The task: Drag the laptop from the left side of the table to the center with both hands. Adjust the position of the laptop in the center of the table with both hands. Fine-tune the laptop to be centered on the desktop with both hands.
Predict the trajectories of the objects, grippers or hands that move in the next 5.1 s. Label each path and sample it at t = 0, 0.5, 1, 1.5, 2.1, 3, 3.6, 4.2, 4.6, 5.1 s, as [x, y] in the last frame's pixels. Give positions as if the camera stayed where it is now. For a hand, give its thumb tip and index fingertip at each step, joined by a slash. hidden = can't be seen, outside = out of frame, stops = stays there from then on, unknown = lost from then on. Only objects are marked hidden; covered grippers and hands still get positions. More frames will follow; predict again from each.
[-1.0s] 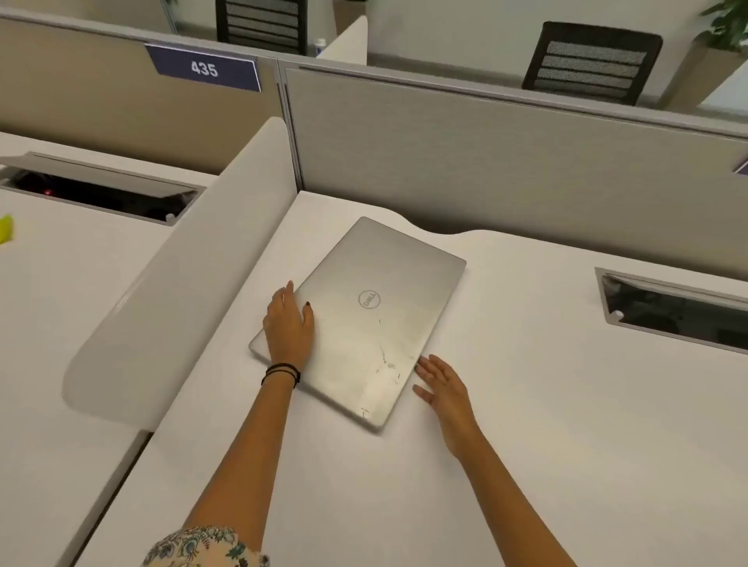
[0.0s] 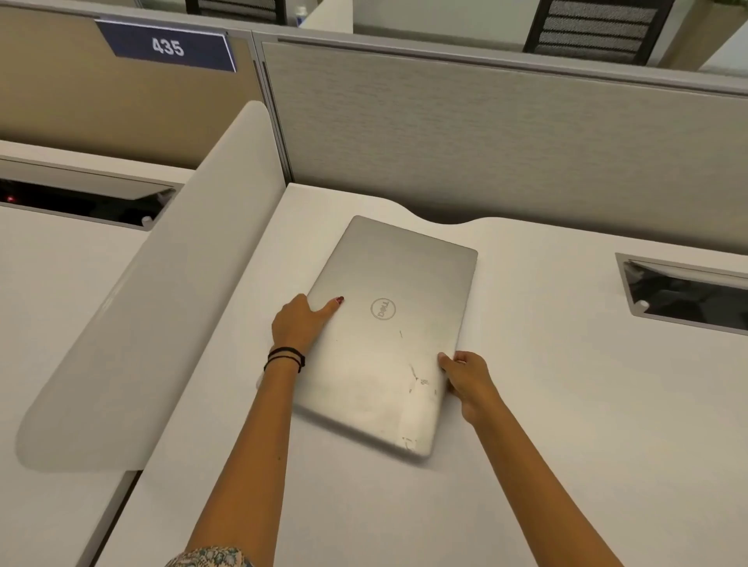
silver Dell laptop: [381, 313] [432, 367] [476, 471] [632, 560] outside outside outside outside outside outside
left hand: [340, 295]/[312, 317] [389, 373]/[365, 386] [423, 491]/[400, 497] outside outside outside outside [678, 526]/[625, 490] [675, 503]/[623, 501] [678, 526]/[631, 517]
right hand: [441, 354]/[445, 364] [506, 369]/[521, 397] [568, 465]/[606, 518] [735, 558]/outside outside outside outside outside outside outside

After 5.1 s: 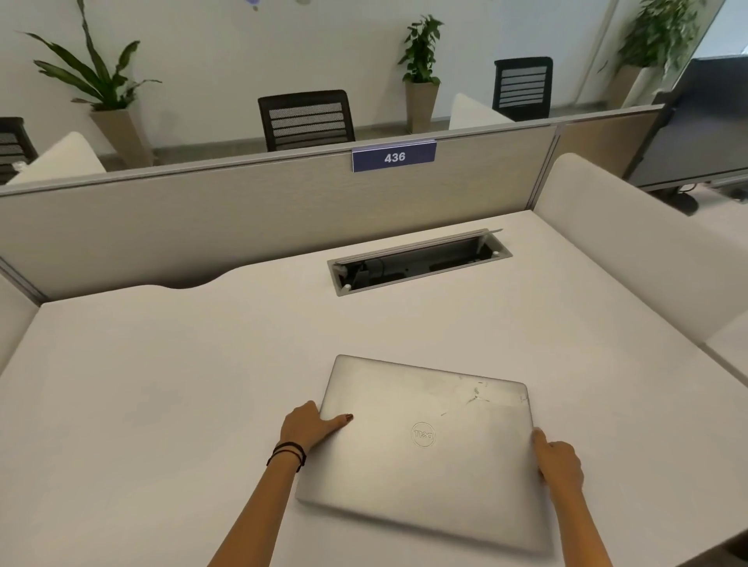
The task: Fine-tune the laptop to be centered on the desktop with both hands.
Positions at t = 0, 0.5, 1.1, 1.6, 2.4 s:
silver Dell laptop: [422, 438] [398, 456] [390, 472] [391, 471] [381, 441]
left hand: [351, 413]/[317, 422] [319, 462]/[277, 480] [305, 484]/[269, 520] [291, 478]/[264, 515] [282, 447]/[258, 477]
right hand: [538, 432]/[538, 464] [502, 412]/[505, 442] [492, 416]/[500, 440] [483, 413]/[503, 438] [462, 382]/[479, 401]

